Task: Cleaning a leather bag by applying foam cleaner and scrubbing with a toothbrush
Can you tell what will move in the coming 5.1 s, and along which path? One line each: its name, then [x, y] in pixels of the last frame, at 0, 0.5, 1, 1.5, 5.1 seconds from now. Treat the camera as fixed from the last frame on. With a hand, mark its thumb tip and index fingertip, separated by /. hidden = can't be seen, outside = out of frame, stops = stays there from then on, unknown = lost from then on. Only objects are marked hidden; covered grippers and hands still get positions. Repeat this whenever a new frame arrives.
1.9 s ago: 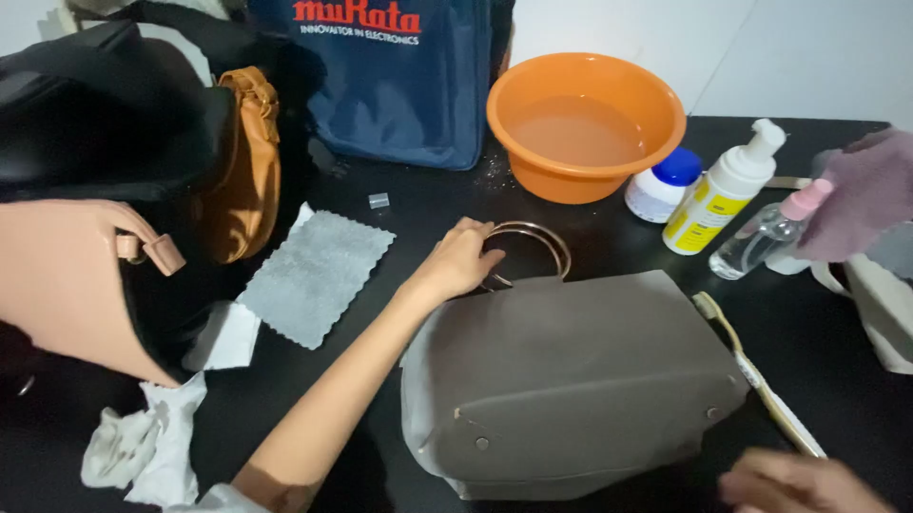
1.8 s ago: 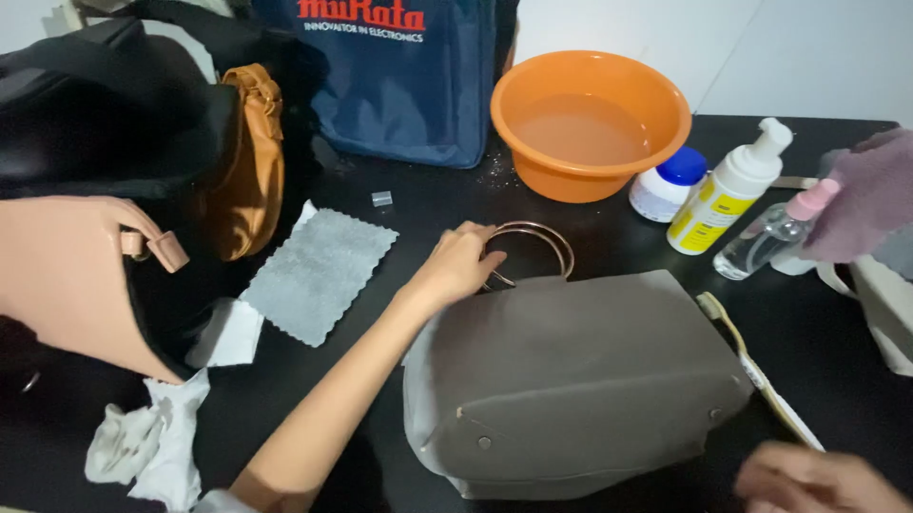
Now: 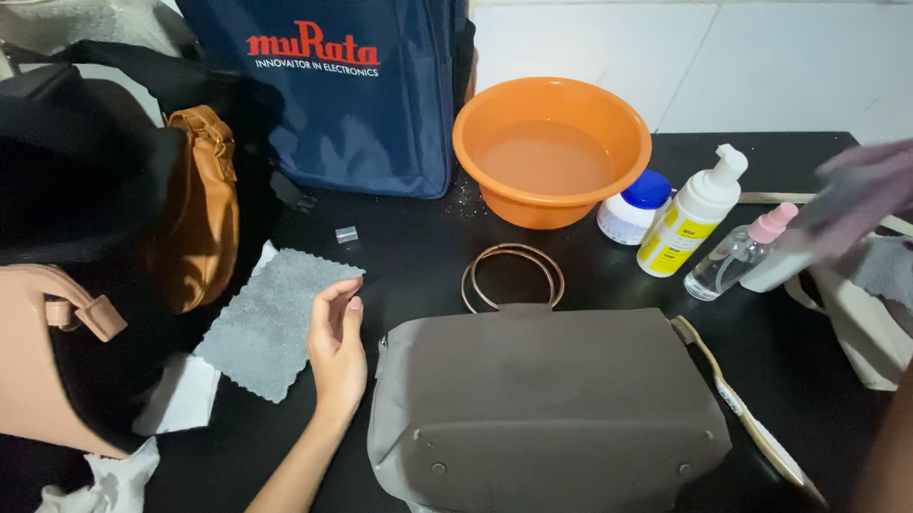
gray leather bag with ring handles: [545, 406] [545, 406] [545, 406] [545, 406] [513, 395]
white and yellow foam cleaner bottle: [690, 217] [690, 217] [690, 217] [690, 217] [840, 226]
left hand: [352, 304]/[356, 285] [358, 301]/[362, 287] [363, 305]/[368, 290] [408, 316]/[421, 306] [443, 373]/[397, 357]

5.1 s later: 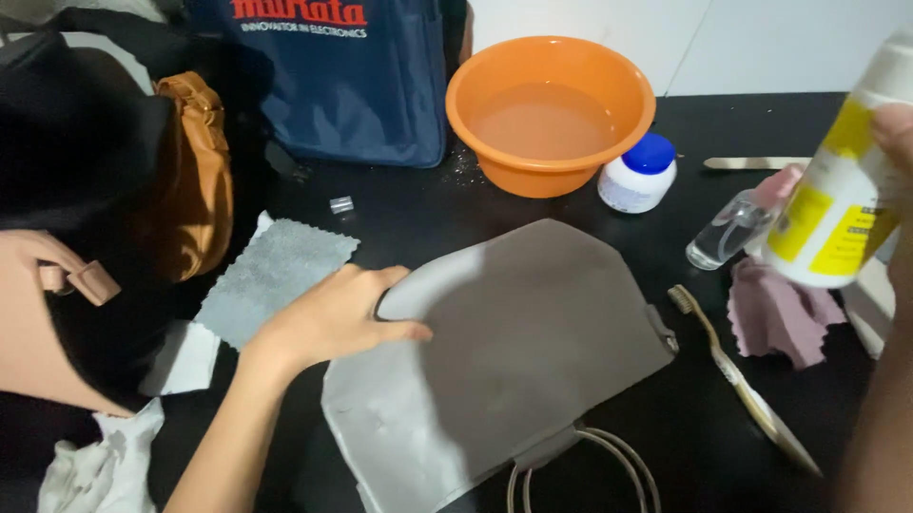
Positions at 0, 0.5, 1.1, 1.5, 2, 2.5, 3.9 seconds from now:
gray leather bag with ring handles: [499, 356] [523, 304] [516, 303] stops
white and yellow foam cleaner bottle: [845, 178] [674, 230] [678, 231] [754, 208] [865, 13] [722, 164] [728, 169]
left hand: [431, 334]/[386, 319] [455, 259]/[468, 228] [538, 374]/[545, 303] [547, 412]/[549, 382] [548, 421]/[531, 414] [546, 412]/[525, 411] [547, 405]/[526, 405]
right hand: [873, 120]/[880, 119] [659, 182]/[703, 110] [658, 197]/[741, 84] [741, 140]/[787, 111] [811, 2]/outside [695, 144]/[760, 127] unknown

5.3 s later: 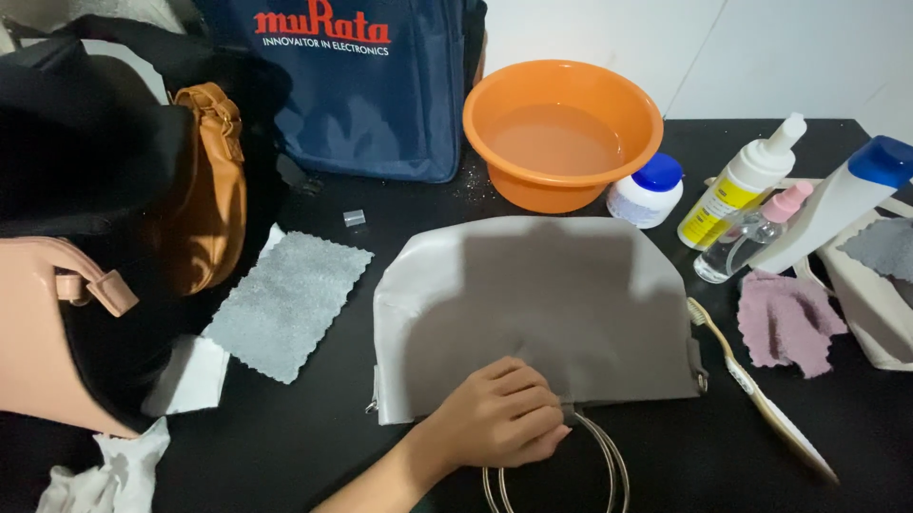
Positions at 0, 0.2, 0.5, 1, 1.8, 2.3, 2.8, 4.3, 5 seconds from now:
white and yellow foam cleaner bottle: [738, 187] [738, 187] [738, 187] [738, 187] [738, 187] [738, 187] [738, 187] hidden [698, 306]
clear spray bottle with pink top: [747, 237] [747, 237] [747, 237] [825, 302] [887, 341] [849, 411] hidden [740, 286] [740, 286]
left hand: [569, 427]/[544, 425] [569, 427]/[547, 424] [570, 430]/[544, 428] [567, 430]/[542, 428] [609, 507]/[565, 490] [602, 491]/[555, 479] [604, 489]/[556, 475] [599, 473]/[556, 463] [599, 472]/[558, 465]

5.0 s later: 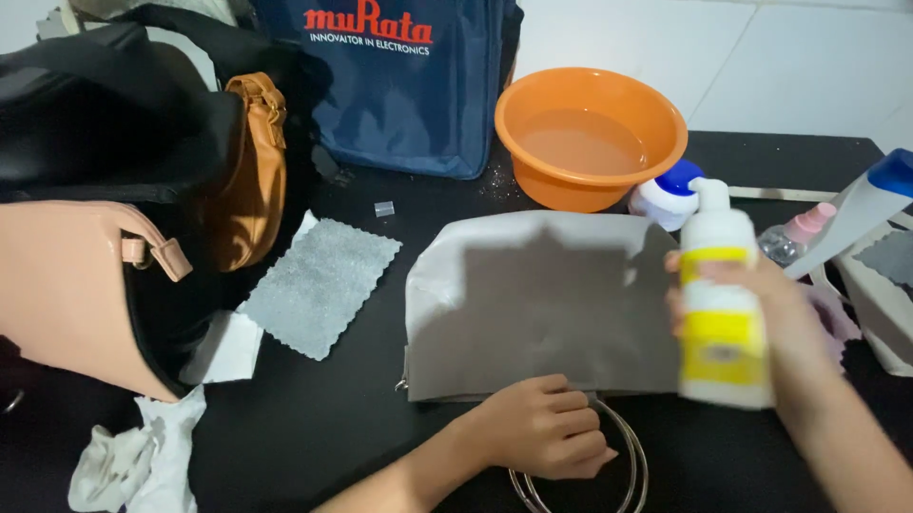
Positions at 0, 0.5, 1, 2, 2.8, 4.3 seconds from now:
white and yellow foam cleaner bottle: [720, 299] [729, 327] [706, 324] [648, 334] [648, 324] [805, 162]
right hand: [688, 281]/[711, 225] [698, 311]/[758, 244] [662, 319]/[699, 204] [598, 325]/[567, 262] [602, 312]/[576, 260] [754, 147]/[788, 117]

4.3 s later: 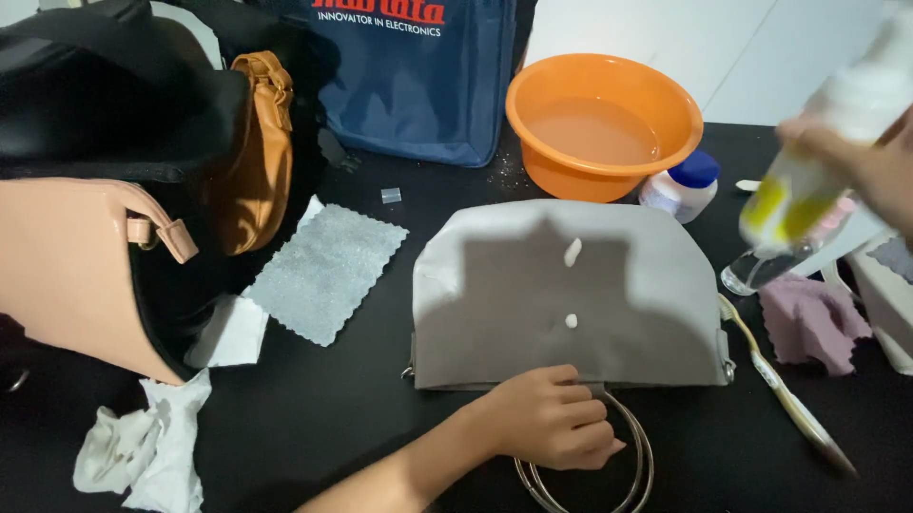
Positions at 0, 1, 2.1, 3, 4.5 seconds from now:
white and yellow foam cleaner bottle: [827, 150] [825, 239] [650, 349] [569, 339] [774, 182]
right hand: [775, 133]/[813, 102] [756, 242]/[802, 138] [570, 316]/[543, 266] [502, 311]/[494, 275] [823, 279]/[811, 234]

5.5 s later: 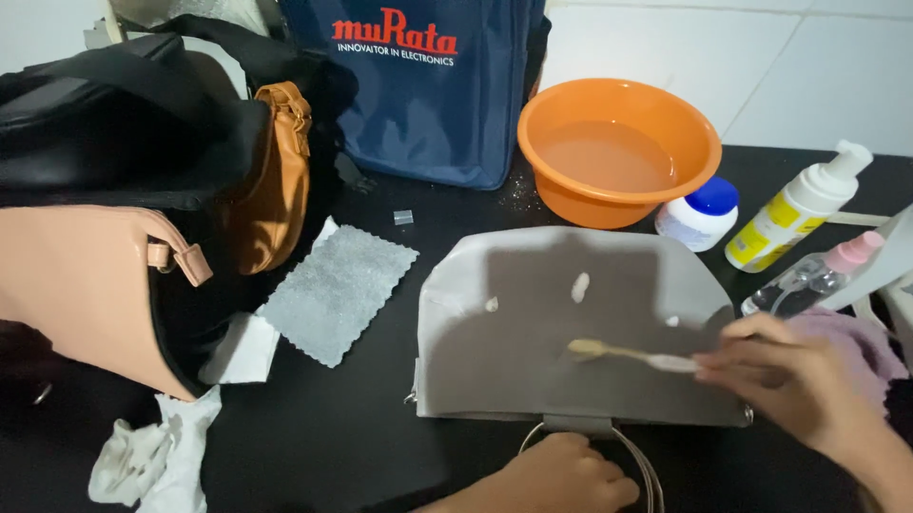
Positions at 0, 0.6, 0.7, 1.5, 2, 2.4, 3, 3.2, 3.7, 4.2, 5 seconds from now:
yellow and white toothbrush: [668, 362] [650, 338] [643, 349] [655, 348] [658, 289] [648, 292] [648, 289] [632, 298] [664, 270] [617, 274] [585, 278]
left hand: [626, 509]/[610, 500] [610, 500]/[604, 497] [610, 499]/[605, 498] outside/[616, 498] outside/[680, 499] outside/[680, 504] outside/[679, 507] outside/[678, 506] outside/[683, 502] outside/[682, 507] outside/[686, 504]
right hand: [707, 381]/[694, 362] [689, 383]/[684, 369] [690, 390]/[682, 374] [712, 378]/[705, 373] [686, 328]/[694, 315] [688, 321]/[691, 313] [697, 326]/[695, 316] [687, 333]/[694, 317] [691, 306]/[697, 291] [656, 303]/[657, 298] [636, 297]/[628, 279]

